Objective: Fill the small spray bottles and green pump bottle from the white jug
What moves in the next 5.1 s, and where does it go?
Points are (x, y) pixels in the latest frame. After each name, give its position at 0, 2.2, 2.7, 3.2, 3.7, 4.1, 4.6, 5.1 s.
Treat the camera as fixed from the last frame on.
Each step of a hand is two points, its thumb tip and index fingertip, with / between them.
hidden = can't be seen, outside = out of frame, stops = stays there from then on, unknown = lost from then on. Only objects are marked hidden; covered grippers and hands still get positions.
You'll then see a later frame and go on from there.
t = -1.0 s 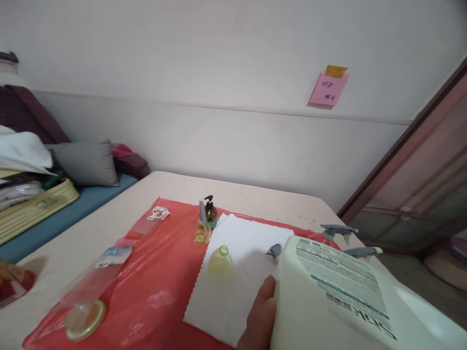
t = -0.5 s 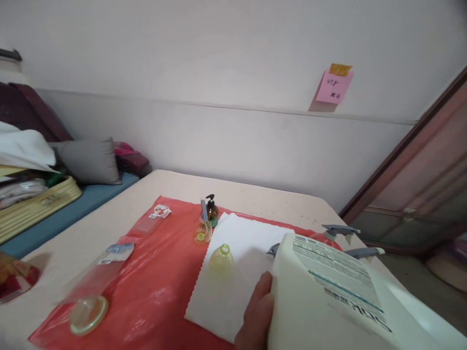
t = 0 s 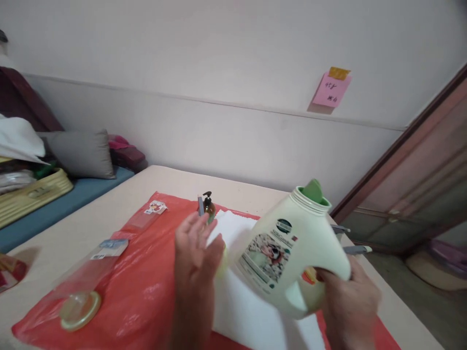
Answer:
larger clear yellow spray bottle: (221, 261) (221, 254) (250, 270) (260, 281) (266, 284) (263, 278) (263, 274) (263, 277)
grey spray head with pale green nozzle: hidden (306, 238) (376, 258) (321, 251) (282, 252) (282, 247) (284, 249) (285, 251)
left hand: (219, 229)/(197, 215) (224, 268)/(222, 250) (246, 290)/(250, 259) (258, 304)/(261, 271) (276, 310)/(267, 275) (269, 303)/(261, 269) (262, 293)/(256, 264) (269, 297)/(259, 271)

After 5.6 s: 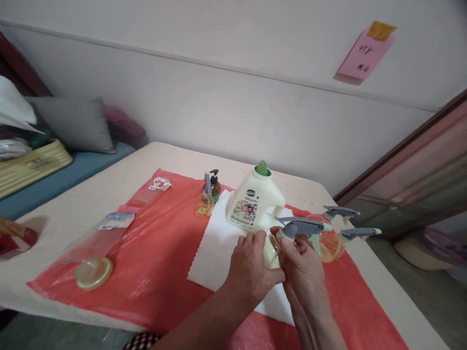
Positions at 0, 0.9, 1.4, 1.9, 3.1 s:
larger clear yellow spray bottle: (273, 251) (272, 254) (276, 259) (281, 259) (331, 289)
grey spray head with pale green nozzle: (299, 227) (290, 234) (291, 226) (301, 232) (405, 264)
left hand: (280, 270)/(269, 245) (281, 275)/(274, 246) (285, 281)/(277, 250) (292, 282)/(279, 249) outside/(318, 268)
right hand: (282, 235)/(281, 229) (295, 237)/(281, 226) (295, 242)/(279, 232) (290, 243)/(279, 233) (384, 268)/(352, 251)

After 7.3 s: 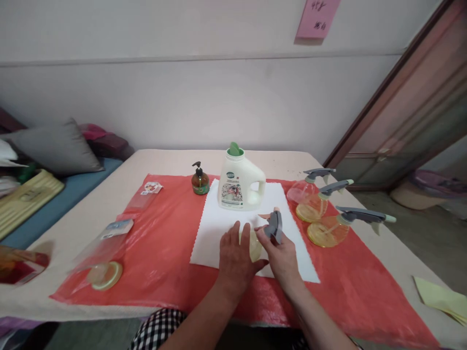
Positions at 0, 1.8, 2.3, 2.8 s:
small clear yellow spray bottle: (254, 245) (212, 229) (211, 227) (205, 231)
grey spray head with orange collar: (274, 226) (265, 222) (255, 223) (255, 223)
left hand: (260, 255)/(248, 225) (221, 231)/(208, 210) (222, 231)/(208, 208) (200, 206)/(187, 200)
right hand: (257, 230)/(258, 230) (267, 222)/(267, 216) (255, 193)/(250, 190) (243, 171)/(245, 171)

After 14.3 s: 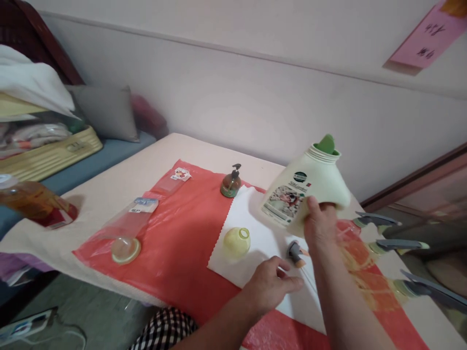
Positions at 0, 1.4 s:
white detergent jug with green spout: (305, 192) (292, 197)
grey spray head with orange collar: (296, 254) (362, 236)
left hand: (304, 282)/(293, 271) (247, 248)/(232, 220)
right hand: (308, 197)/(308, 194) (337, 241)/(327, 239)

